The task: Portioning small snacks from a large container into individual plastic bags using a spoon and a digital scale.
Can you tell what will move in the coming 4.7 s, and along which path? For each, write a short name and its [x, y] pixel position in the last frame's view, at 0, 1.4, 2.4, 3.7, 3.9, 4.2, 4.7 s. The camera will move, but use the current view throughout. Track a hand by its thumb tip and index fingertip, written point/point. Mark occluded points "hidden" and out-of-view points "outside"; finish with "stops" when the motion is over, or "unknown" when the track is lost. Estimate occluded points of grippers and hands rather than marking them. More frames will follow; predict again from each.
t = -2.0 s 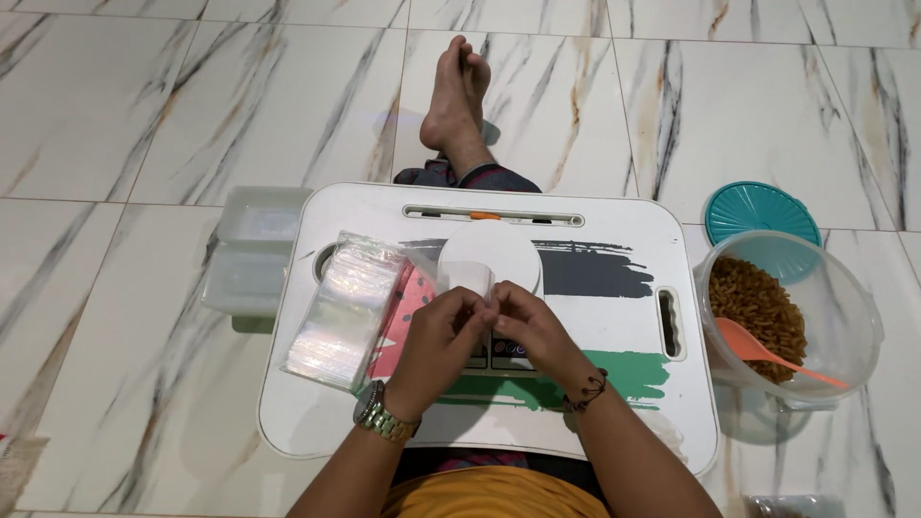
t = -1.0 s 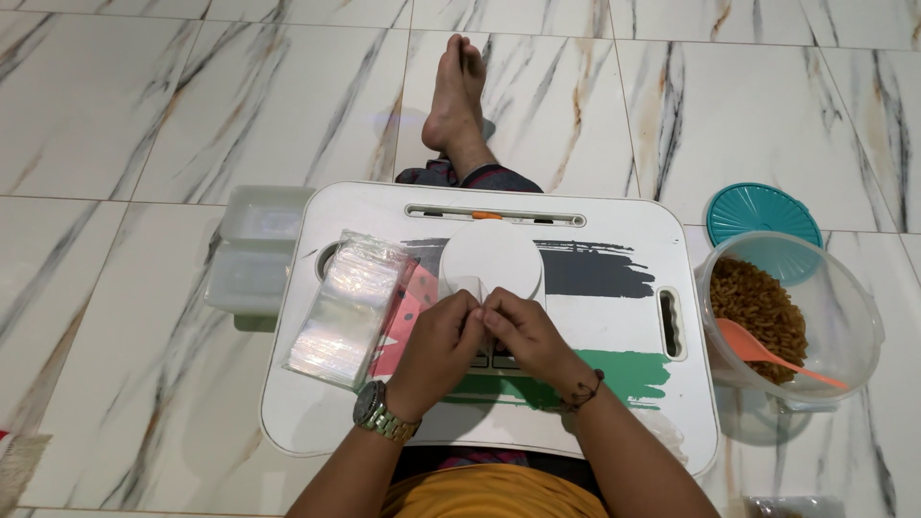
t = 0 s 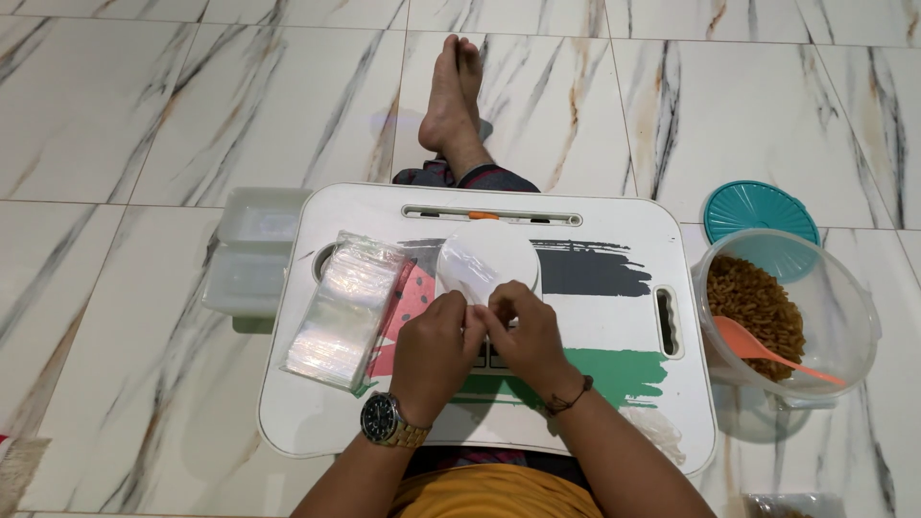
small clear plastic bag: [466, 272] [471, 311] [498, 291] [473, 241] [465, 256] [460, 263] [463, 280]
orange plastic spoon: [761, 351] [761, 351] [761, 351] [763, 311] [771, 303] [770, 302] [748, 254]
left hand: [468, 306]/[462, 333] [462, 312]/[460, 275] [495, 320]/[477, 271] [435, 248]/[513, 215] [430, 253]/[498, 217] [426, 259]/[481, 220] [440, 263]/[495, 231]
right hand: [479, 306]/[493, 312] [481, 337]/[478, 296] [541, 278]/[530, 265] [784, 330]/[773, 336] [786, 321]/[774, 321] [788, 319]/[779, 319] [777, 268]/[767, 267]

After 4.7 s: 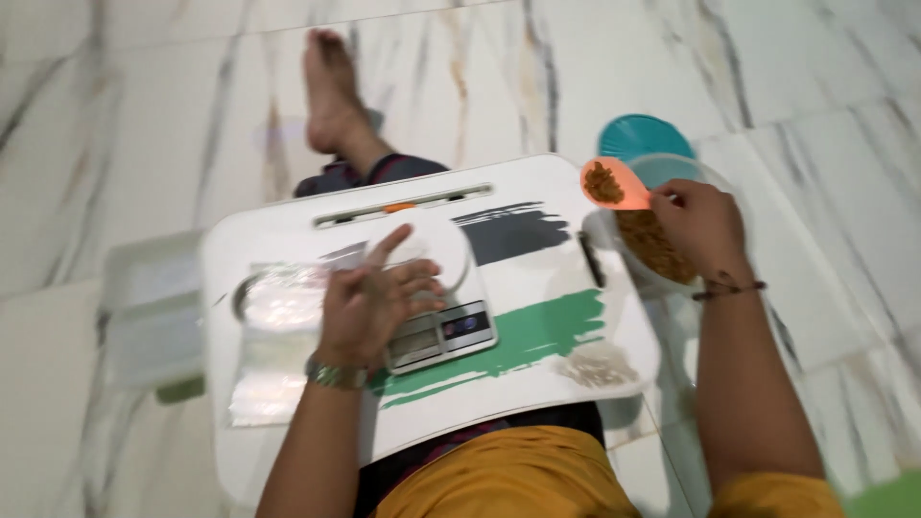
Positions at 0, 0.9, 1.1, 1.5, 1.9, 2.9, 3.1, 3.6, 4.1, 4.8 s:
small clear plastic bag: [386, 281] [406, 287] [402, 300] [406, 299] [399, 294] [401, 293] [395, 293] [407, 301] [400, 296] [389, 293]
orange plastic spoon: [635, 194] [408, 229] [445, 199] [674, 182] [642, 238] [652, 225] [664, 212] [508, 206] [394, 229] [659, 219]
left hand: [356, 269]/[406, 224] [368, 265]/[423, 235] [358, 264]/[414, 224] [350, 271]/[412, 224] [348, 267]/[410, 222] [353, 265]/[413, 221] [346, 271]/[400, 224] [368, 273]/[418, 229] [364, 265]/[415, 244] [332, 265]/[401, 226]
right hand: [660, 202]/[653, 202] [456, 215]/[448, 208] [488, 194]/[484, 182] [689, 205]/[689, 196] [663, 241]/[656, 254] [675, 231]/[662, 245] [685, 224]/[683, 220] [558, 210]/[537, 200] [461, 216]/[441, 204] [677, 238]/[673, 226]

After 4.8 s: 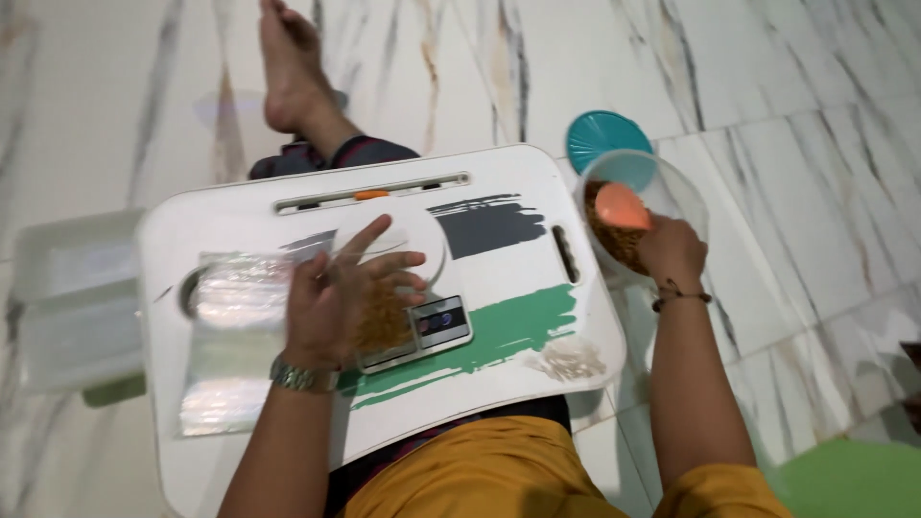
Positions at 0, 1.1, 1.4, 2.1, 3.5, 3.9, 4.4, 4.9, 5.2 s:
small clear plastic bag: [374, 285] [393, 264] [398, 242] [406, 239] [447, 244] [426, 251] [420, 243] stops
orange plastic spoon: [635, 216] [646, 255] stops
left hand: [313, 255]/[386, 215] [333, 241]/[381, 219] [411, 266]/[409, 250] [423, 273]/[414, 268] [416, 272]/[413, 266] [400, 261]/[386, 232] [314, 226]/[327, 223] [304, 227]/[320, 223] [304, 226]/[321, 224]
right hand: [649, 235]/[645, 223] [423, 306]/[413, 285] [419, 293]/[416, 272] [421, 281]/[432, 276] [439, 256]/[437, 241] [478, 232]/[476, 210] [476, 233]/[478, 227] [497, 222]/[489, 216] [496, 222]/[488, 216]

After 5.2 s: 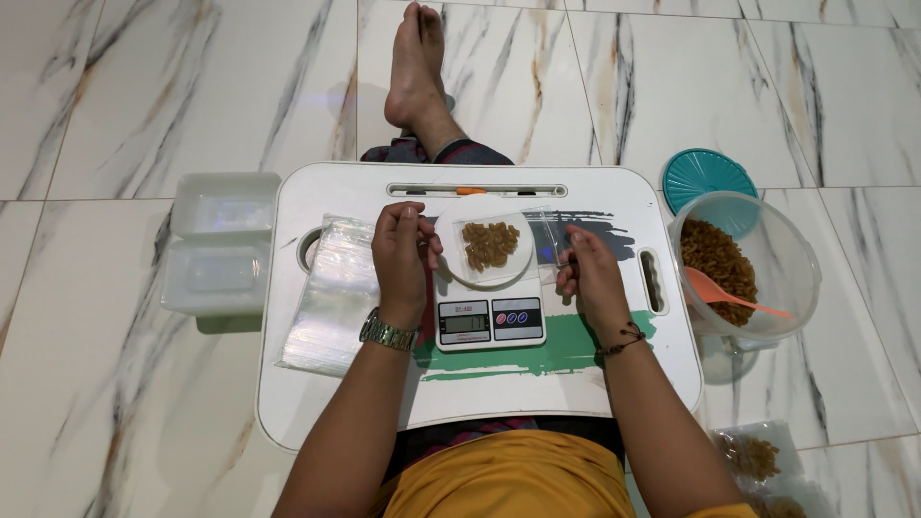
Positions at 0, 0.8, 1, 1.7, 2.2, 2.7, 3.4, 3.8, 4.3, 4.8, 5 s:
small clear plastic bag: [499, 243] [517, 236] [514, 242] [514, 255] [501, 256] [497, 250] [849, 404] [761, 432] [763, 454] stops
left hand: [408, 207]/[421, 209] [454, 222]/[456, 213] [473, 239]/[463, 205] [486, 245]/[497, 232] [492, 266]/[490, 239] [487, 268]/[480, 245] [366, 250]/[391, 204] [339, 240]/[353, 196] [325, 248]/[346, 199] [385, 231]/[385, 206] [390, 229]/[359, 204]
right hand: [578, 234]/[569, 229] [559, 255]/[565, 242] [551, 266]/[557, 251] [566, 246]/[548, 229] [565, 249]/[547, 232] [540, 269]/[534, 234] [858, 401]/[854, 383] [778, 439]/[764, 422] [744, 435]/[772, 416] [821, 405]/[849, 384] [824, 341]/[853, 311]

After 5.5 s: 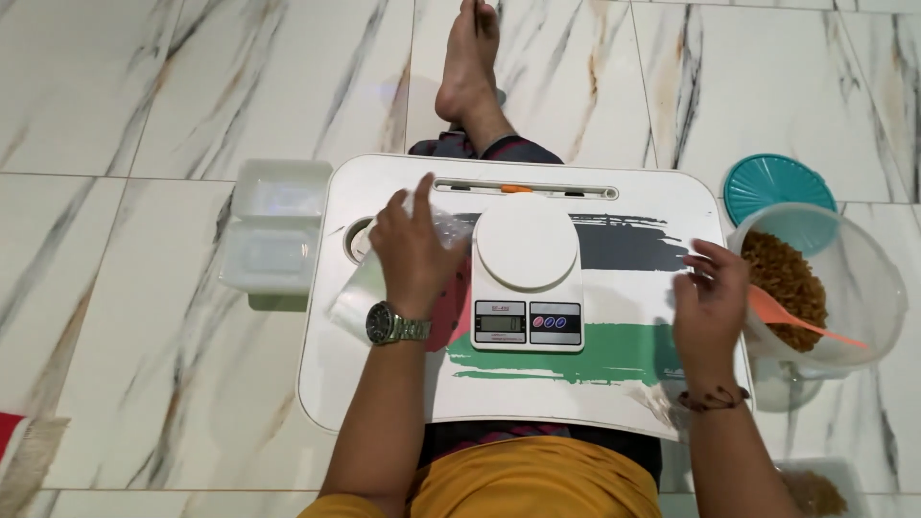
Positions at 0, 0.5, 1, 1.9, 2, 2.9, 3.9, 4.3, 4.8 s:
stack of empty clear plastic bags: [386, 273] [464, 264] [464, 267] [473, 261] [472, 261] [373, 270] [383, 272] stops
small clear plastic bag: hidden hidden hidden hidden hidden [564, 234] [516, 241] [511, 242] [511, 254]
left hand: [460, 243]/[429, 176] [540, 290]/[549, 235] [543, 294]/[556, 244] [538, 287]/[549, 229] [537, 285]/[547, 227] [448, 227]/[401, 179] [554, 281]/[540, 274] [544, 272]/[547, 283] [534, 267]/[526, 289]
right hand: [681, 282]/[699, 246] [542, 262]/[546, 252] [541, 268]/[551, 264] [546, 258]/[553, 253] [552, 254]/[559, 251] [623, 253]/[624, 247] [557, 290]/[547, 261] [546, 288]/[543, 266] [556, 269]/[561, 302]

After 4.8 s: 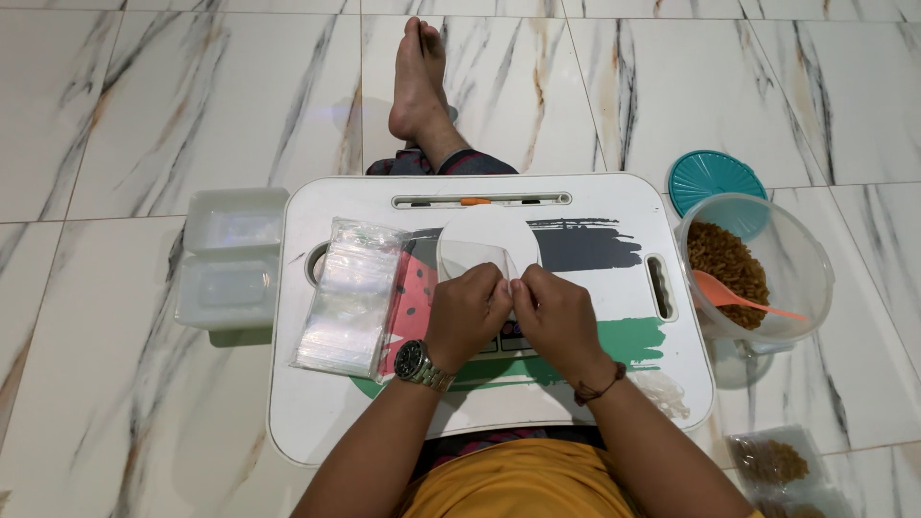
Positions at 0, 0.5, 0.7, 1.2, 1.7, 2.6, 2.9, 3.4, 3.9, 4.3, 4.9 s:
orange plastic spoon: [734, 298] [734, 298] [734, 298] [734, 298] [734, 298] [734, 298] [734, 298] [714, 285] [771, 268] [718, 289] [713, 272]
small clear plastic bag: [476, 265] [484, 267] [508, 274] [521, 282] [529, 288] [537, 278] [522, 282] [462, 258] [450, 262] stops
left hand: [500, 275]/[495, 297] [512, 281]/[498, 298] [537, 302]/[519, 274] [538, 309]/[526, 249] [530, 287]/[523, 252] [530, 296]/[512, 231] [537, 303]/[524, 254] [481, 279]/[457, 228] [462, 279]/[438, 232] stops
right hand: [521, 275]/[529, 306] [531, 276]/[516, 276] [539, 285]/[515, 279] [533, 294]/[523, 283] [535, 314]/[535, 269] [555, 305]/[558, 262] [545, 301]/[543, 271] [732, 290]/[748, 295] [802, 266]/[802, 277] [749, 285]/[753, 299] [740, 282]/[737, 290]

